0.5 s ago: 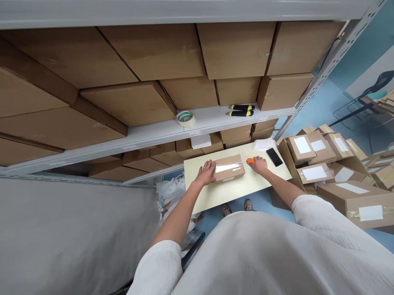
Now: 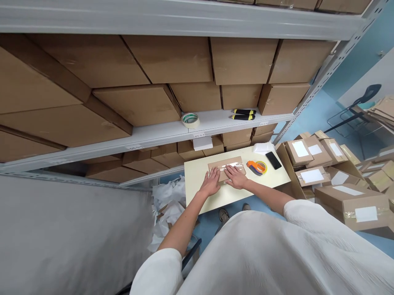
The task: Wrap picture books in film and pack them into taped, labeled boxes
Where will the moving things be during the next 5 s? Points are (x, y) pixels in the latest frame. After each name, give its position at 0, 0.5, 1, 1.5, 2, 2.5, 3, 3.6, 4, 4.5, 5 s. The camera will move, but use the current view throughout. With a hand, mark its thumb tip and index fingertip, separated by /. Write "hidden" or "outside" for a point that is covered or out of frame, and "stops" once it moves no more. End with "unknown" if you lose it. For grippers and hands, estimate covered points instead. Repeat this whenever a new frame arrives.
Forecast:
orange and blue tape dispenser: (257, 167) (257, 167) (257, 167) (257, 167) (257, 167) (256, 165) (231, 130) (212, 120) stops
left hand: (219, 185)/(221, 169) (219, 184)/(219, 168) (220, 186)/(218, 168) (220, 186)/(218, 169) (221, 178)/(219, 167) (230, 173)/(229, 167) (228, 172)/(228, 166) (225, 175)/(228, 169) (233, 171)/(236, 166) (255, 162)/(257, 159) (254, 166)/(256, 163)
right hand: (225, 182)/(223, 170) (233, 178)/(232, 166) (232, 179)/(233, 165) (234, 177)/(236, 164) (260, 173)/(259, 166) (259, 171)/(256, 169) (240, 140)/(237, 135) (223, 124)/(217, 117) (254, 142)/(250, 140) (262, 153)/(259, 149) (254, 153)/(253, 152)

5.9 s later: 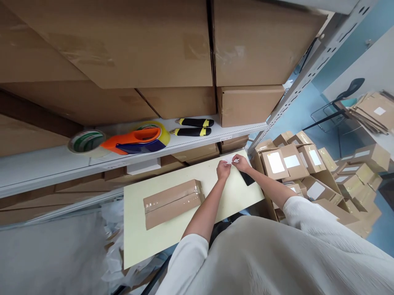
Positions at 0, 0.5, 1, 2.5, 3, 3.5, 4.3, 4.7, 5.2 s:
white adhesive label: (231, 163) (231, 164) (231, 164) (209, 164) (197, 174) (189, 185) (170, 204) (170, 205) (173, 204)
white label backing paper: (237, 160) (236, 161) (236, 161) (228, 164) (229, 167) (246, 165) stops
left hand: (230, 165)/(228, 163) (229, 166)/(227, 164) (230, 167)/(227, 164) (198, 169)/(201, 168) (196, 177)/(196, 170) (171, 188)/(173, 184) (153, 213)/(148, 207) (153, 213)/(150, 210) (156, 213)/(161, 210)
right hand: (233, 162)/(234, 161) (233, 163)/(233, 162) (234, 162)/(232, 162) (246, 165)/(241, 162) (229, 172)/(225, 169) (203, 183)/(203, 184) (185, 202)/(188, 204) (189, 202)/(189, 197) (191, 200)/(188, 197)

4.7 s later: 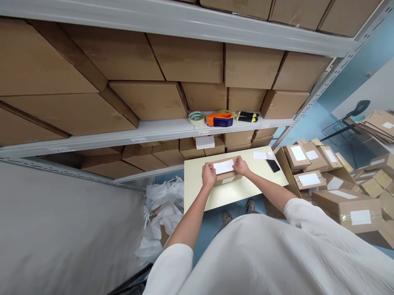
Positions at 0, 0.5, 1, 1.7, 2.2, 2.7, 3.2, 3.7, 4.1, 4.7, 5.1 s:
small taped cardboard box: (224, 171) (224, 171) (224, 171) (224, 171) (234, 165) (269, 162) (310, 166) (335, 169) (342, 176) stops
white adhesive label: (223, 166) (224, 167) (223, 167) (224, 167) (235, 162) (275, 161) (322, 167) (350, 169) (368, 176) (365, 175) hidden
left hand: (213, 169)/(213, 166) (214, 170)/(217, 169) (220, 173)/(220, 165) (217, 176)/(210, 168) (228, 172)/(223, 162) (265, 170)/(261, 161) (310, 177)/(308, 167) (335, 179)/(335, 170) (340, 187)/(345, 178) (314, 185)/(316, 176) (270, 193)/(271, 182)
right hand: (235, 167)/(236, 162) (236, 167)/(234, 164) (224, 175)/(224, 164) (238, 169)/(241, 161) (247, 167)/(250, 159) (283, 170)/(287, 161) (331, 175)/(333, 167) (359, 178)/(359, 172) (360, 183)/(357, 178) (326, 181)/(320, 177) (282, 187)/(276, 183)

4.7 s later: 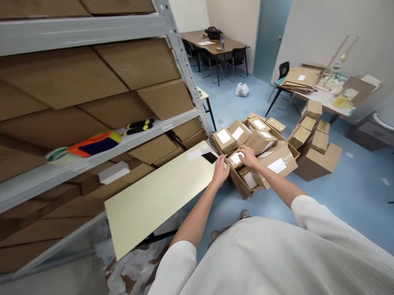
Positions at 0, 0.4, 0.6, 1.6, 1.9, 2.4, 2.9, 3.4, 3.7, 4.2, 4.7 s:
small pink picture book: hidden hidden hidden outside outside outside outside outside outside outside (103, 248)
left hand: (228, 165)/(228, 155) (182, 196)/(181, 185) (160, 214)/(158, 203) outside outside outside unknown
right hand: (239, 156)/(236, 153) (197, 182)/(193, 181) (177, 197)/(173, 197) outside outside outside outside outside outside outside (108, 235)/(107, 226)

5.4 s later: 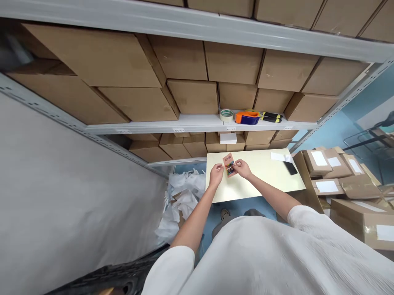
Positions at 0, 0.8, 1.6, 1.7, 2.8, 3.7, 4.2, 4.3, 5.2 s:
small pink picture book: (230, 165) (228, 160) (222, 163) (222, 163) (219, 166) (214, 163) stops
left hand: (224, 166)/(223, 165) (220, 158)/(219, 158) (218, 160)/(219, 162) (218, 161)/(219, 163) (217, 183)/(219, 175) (213, 180)/(215, 171) (221, 171)/(223, 163) (226, 169)/(228, 161) (251, 166)/(252, 161)
right hand: (232, 166)/(235, 165) (232, 160)/(231, 160) (229, 166)/(230, 164) (229, 167)/(230, 166) (226, 180)/(222, 174) (222, 176)/(217, 169) (247, 157)/(244, 151) (260, 145)/(258, 139) (274, 124)/(272, 121)

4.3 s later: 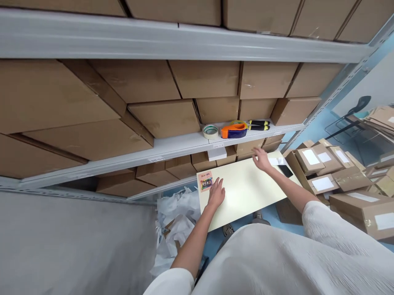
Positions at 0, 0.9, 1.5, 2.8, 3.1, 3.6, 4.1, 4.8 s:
orange and blue tape dispenser: (235, 130) (235, 130) (235, 130) (234, 129) (234, 130) (256, 149) (267, 172) (269, 173)
black and yellow utility knife: (259, 128) (260, 128) (274, 165) (278, 174) stops
left hand: (222, 189)/(223, 179) (248, 179)/(247, 173) (254, 186)/(254, 181) (236, 197)/(236, 191) (232, 198)/(233, 192) (238, 195)/(240, 191) (237, 203)/(239, 198) (236, 199)/(238, 194)
right hand: (253, 156)/(250, 150) (264, 131)/(262, 129) (276, 169)/(276, 166) (241, 133)/(238, 127) (241, 135)/(238, 129) (258, 158)/(258, 154) (266, 178)/(267, 176) (266, 176)/(268, 173)

